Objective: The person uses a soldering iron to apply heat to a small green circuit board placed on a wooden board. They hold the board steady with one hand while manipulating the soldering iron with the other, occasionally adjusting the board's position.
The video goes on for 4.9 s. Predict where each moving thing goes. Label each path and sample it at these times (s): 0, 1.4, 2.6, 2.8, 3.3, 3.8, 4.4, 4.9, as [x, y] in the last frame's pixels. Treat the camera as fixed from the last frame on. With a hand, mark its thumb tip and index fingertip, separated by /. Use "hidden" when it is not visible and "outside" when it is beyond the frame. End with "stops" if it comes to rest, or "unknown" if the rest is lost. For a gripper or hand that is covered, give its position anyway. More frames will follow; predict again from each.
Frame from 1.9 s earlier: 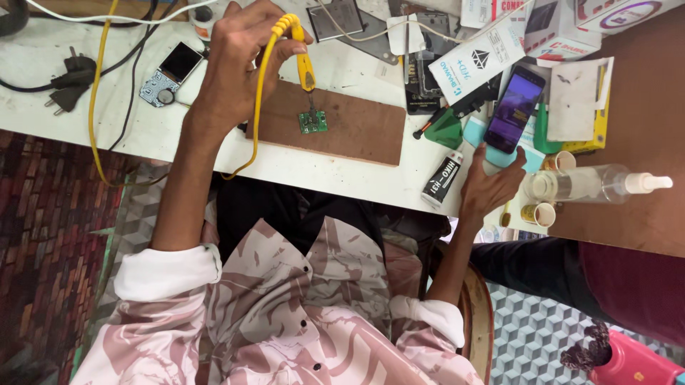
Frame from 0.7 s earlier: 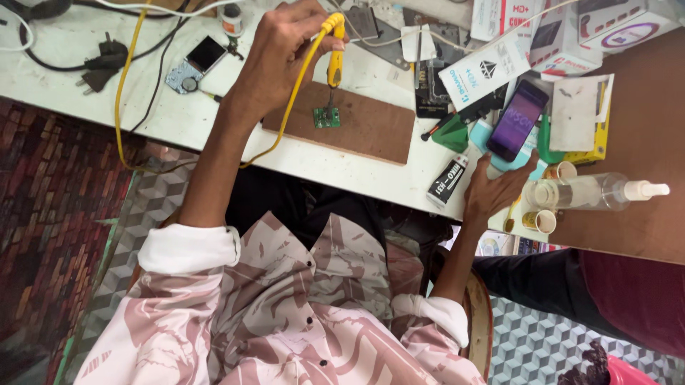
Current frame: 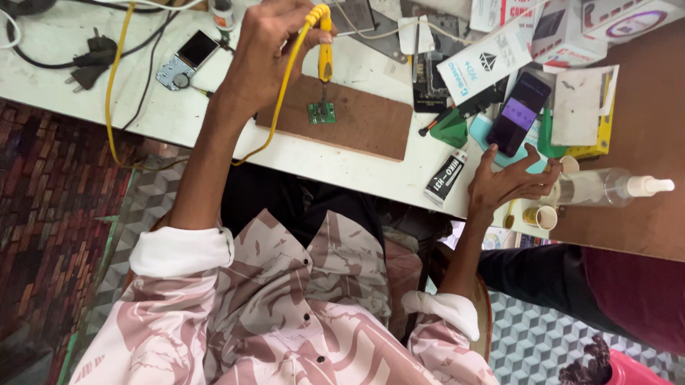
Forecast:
yellow soldering iron: [325, 59] [323, 62] [322, 72] [326, 76] [330, 69] [327, 80] [325, 75] [326, 73]
left hand: [333, 40]/[332, 32] [328, 39]/[326, 33] [313, 49]/[321, 49] [319, 60]/[325, 55] [331, 66]/[334, 52] [328, 64]/[333, 51] [319, 60]/[325, 52] [326, 64]/[324, 55]
right hand: [491, 145]/[528, 152] [501, 195]/[530, 175] [529, 178]/[528, 177] [487, 175]/[485, 178] [314, 90]/[332, 53] [457, 142]/[459, 142] [504, 179]/[501, 180] [308, 96]/[339, 47]

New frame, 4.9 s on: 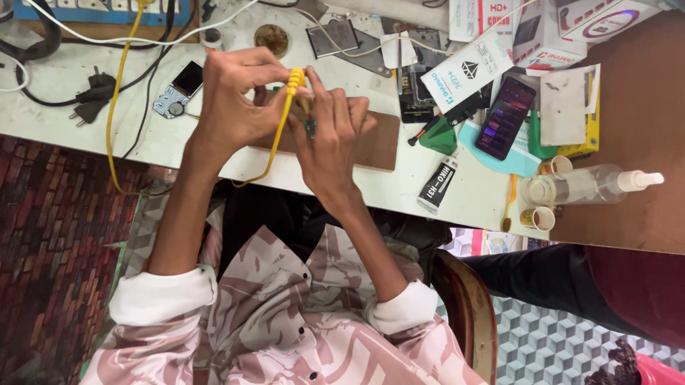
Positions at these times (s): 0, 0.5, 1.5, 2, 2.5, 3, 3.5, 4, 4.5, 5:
yellow soldering iron: [301, 94] [287, 103] [325, 108] [353, 107] [364, 115] [364, 123] [400, 148] [404, 147] [420, 141] [411, 142]
left hand: [300, 85]/[297, 77] [240, 132]/[265, 104] [183, 187]/[158, 178] [285, 145]/[269, 105] [306, 145]/[306, 112] [303, 142]/[307, 112] [307, 143]/[302, 86] [310, 143]/[306, 95] [312, 143]/[313, 110] [312, 146]/[322, 118]
right hand: [286, 117]/[310, 69] [292, 117]/[296, 103] [322, 118]/[319, 106] [356, 95]/[360, 97] [371, 110]/[375, 110] [367, 117]/[372, 118] [432, 153]/[417, 152] [430, 170]/[409, 153] [428, 157]/[427, 142] [442, 150]/[418, 142]

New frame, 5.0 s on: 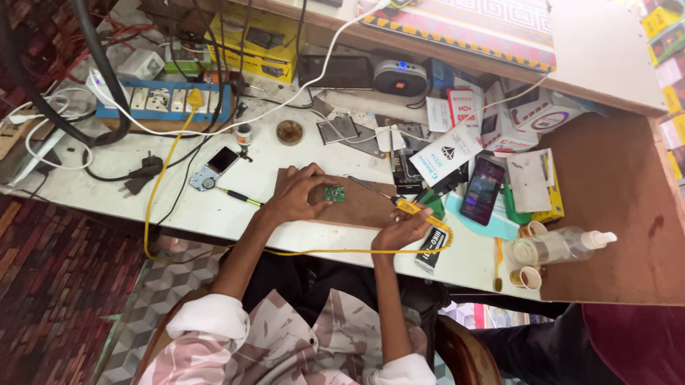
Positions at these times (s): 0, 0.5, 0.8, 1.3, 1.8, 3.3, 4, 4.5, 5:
yellow soldering iron: [407, 206] [412, 210] [417, 210] [421, 210] [427, 208] [397, 197] [406, 191] [408, 193] [411, 187]
small green circuit board: [335, 194] [331, 192] [333, 192] [332, 188] [332, 188] [332, 188] [328, 200] [323, 202] [319, 212]
left hand: [325, 210]/[334, 187] [322, 204]/[332, 177] [323, 206]/[328, 173] [301, 174]/[311, 172] [316, 190]/[318, 188] [320, 216]/[319, 177] [329, 222]/[333, 192] [312, 226]/[330, 193] [316, 230]/[319, 208]
right hand: [433, 212]/[412, 207] [435, 216]/[416, 214] [439, 220]/[419, 216] [443, 221]/[424, 214] [446, 221]/[432, 209] [408, 210]/[404, 200] [418, 199]/[411, 191] [418, 203]/[412, 194] [424, 196]/[420, 186]

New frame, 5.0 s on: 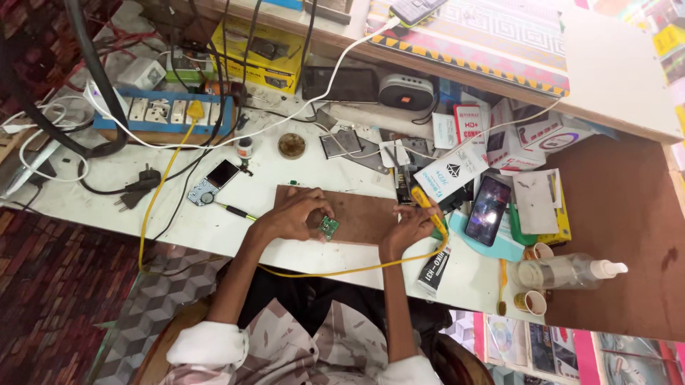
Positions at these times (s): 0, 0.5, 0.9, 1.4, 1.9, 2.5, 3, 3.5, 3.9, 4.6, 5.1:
yellow soldering iron: [422, 200] [418, 204] [413, 207] [411, 212] [412, 212] [400, 216] [399, 216] [396, 216] [401, 214] [400, 211] [393, 205]
small green circuit board: [329, 226] [330, 225] [338, 210] [335, 204] [338, 205] [338, 203] [338, 203] [337, 202] [340, 202] stops
left hand: [325, 243]/[328, 220] [325, 250]/[339, 216] [342, 228]/[340, 200] [335, 219]/[335, 196] [333, 219]/[336, 196] [334, 217]/[339, 193] [334, 218]/[337, 191] [333, 216]/[337, 179] stops
right hand: [435, 210]/[430, 199] [432, 212]/[425, 202] [427, 213]/[417, 204] [432, 215]/[413, 210] [435, 214]/[416, 208] [426, 212]/[405, 216] [422, 212]/[401, 217] [422, 213]/[402, 216] [427, 210]/[406, 215] [424, 206]/[403, 217] [416, 197]/[398, 204]

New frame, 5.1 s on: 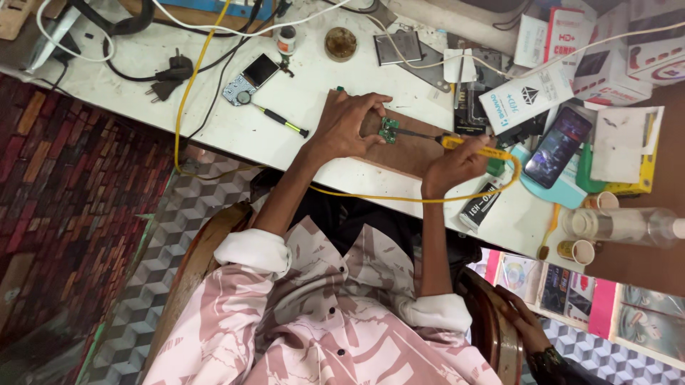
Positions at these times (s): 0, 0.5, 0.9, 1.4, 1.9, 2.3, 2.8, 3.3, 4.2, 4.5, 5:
yellow soldering iron: [455, 143] [432, 113] [447, 107] [431, 103] [442, 112] [444, 109] [453, 123] [438, 167] [436, 170] [430, 161] [433, 164]
left hand: [382, 147]/[389, 101] [382, 147]/[389, 103] [382, 146]/[390, 102] [384, 149]/[389, 103] [385, 144]/[392, 98] [386, 148]/[395, 104] [317, 120]/[295, 94] [215, 109]/[246, 112] [215, 102]/[234, 102] [222, 112]/[233, 115] [224, 114]/[242, 135]
right hand: [486, 138]/[460, 143] [434, 100]/[431, 109] [428, 104]/[435, 110] [415, 103]/[436, 112] [424, 111]/[435, 114] [430, 113]/[438, 111] [439, 123]/[445, 119] [450, 171]/[449, 163] [443, 177]/[441, 168] [443, 168]/[438, 158] [443, 169]/[439, 161]

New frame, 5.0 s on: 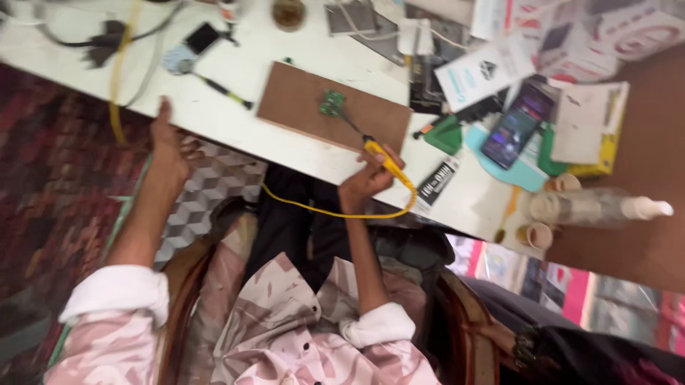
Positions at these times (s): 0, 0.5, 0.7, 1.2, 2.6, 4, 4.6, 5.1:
yellow soldering iron: [376, 151] [380, 153] [374, 173] [396, 172] [388, 153] [375, 146] [361, 97] [360, 102]
left hand: [163, 101]/[187, 123] [160, 53]/[184, 53] [183, 39]/[201, 43] [158, 100]/[181, 97] [313, 129]/[320, 82] [308, 128]/[311, 98] [311, 135]/[314, 106] [310, 132]/[316, 101]
right hand: [384, 156]/[383, 148] [382, 159]/[383, 151] [379, 171]/[373, 167] [391, 179]/[400, 175] [404, 161]/[397, 150] [392, 144]/[382, 144] [342, 92]/[355, 97] [341, 93]/[355, 97]

